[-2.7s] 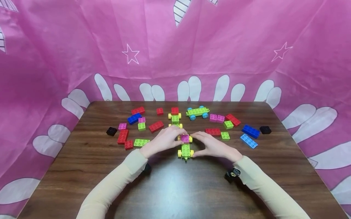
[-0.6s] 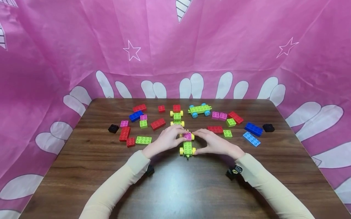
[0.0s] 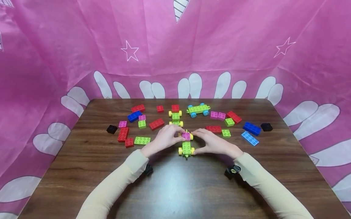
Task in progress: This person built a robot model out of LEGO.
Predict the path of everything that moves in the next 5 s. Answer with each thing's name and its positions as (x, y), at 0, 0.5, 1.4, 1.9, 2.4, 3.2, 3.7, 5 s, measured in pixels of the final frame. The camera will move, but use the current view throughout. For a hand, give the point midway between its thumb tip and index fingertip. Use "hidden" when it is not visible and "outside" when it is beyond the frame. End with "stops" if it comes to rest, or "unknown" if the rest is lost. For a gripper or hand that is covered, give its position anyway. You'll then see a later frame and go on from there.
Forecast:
lime green 2x4 plate: (142, 141) (142, 141) (142, 141) (142, 141) (142, 141) (142, 141) (142, 141) (152, 140)
left hand: (189, 137) (189, 138) (189, 137) (189, 137) (189, 137) (189, 138) (179, 136) (157, 142)

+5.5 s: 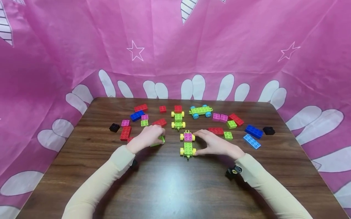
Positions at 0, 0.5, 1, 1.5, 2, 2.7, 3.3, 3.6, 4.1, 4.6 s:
lime green 2x4 plate: (160, 141) (164, 146) (166, 145) (166, 146) (166, 146) (168, 144) (174, 140) (177, 138) (183, 138) (187, 139)
left hand: (167, 142) (169, 142) (168, 145) (168, 149) (168, 149) (170, 145) (177, 141) (180, 140) (186, 140) (190, 141)

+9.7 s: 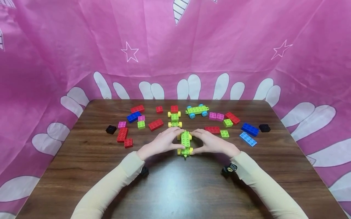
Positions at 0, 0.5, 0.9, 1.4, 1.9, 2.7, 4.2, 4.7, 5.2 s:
red 2x2 brick: (159, 109) (159, 109) (159, 109) (159, 109) (159, 109) (159, 109) (161, 108) (160, 106) (173, 119)
left hand: (189, 141) (188, 140) (187, 140) (187, 140) (178, 129) (162, 107) (162, 108) (163, 107) (175, 119)

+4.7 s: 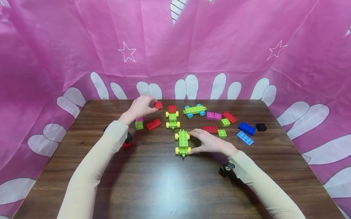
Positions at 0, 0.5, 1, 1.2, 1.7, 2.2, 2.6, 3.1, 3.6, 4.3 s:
red 2x2 brick: (158, 106) (171, 118) (180, 129) (182, 131) stops
left hand: (160, 107) (173, 119) (182, 130) (184, 132) (185, 133) stops

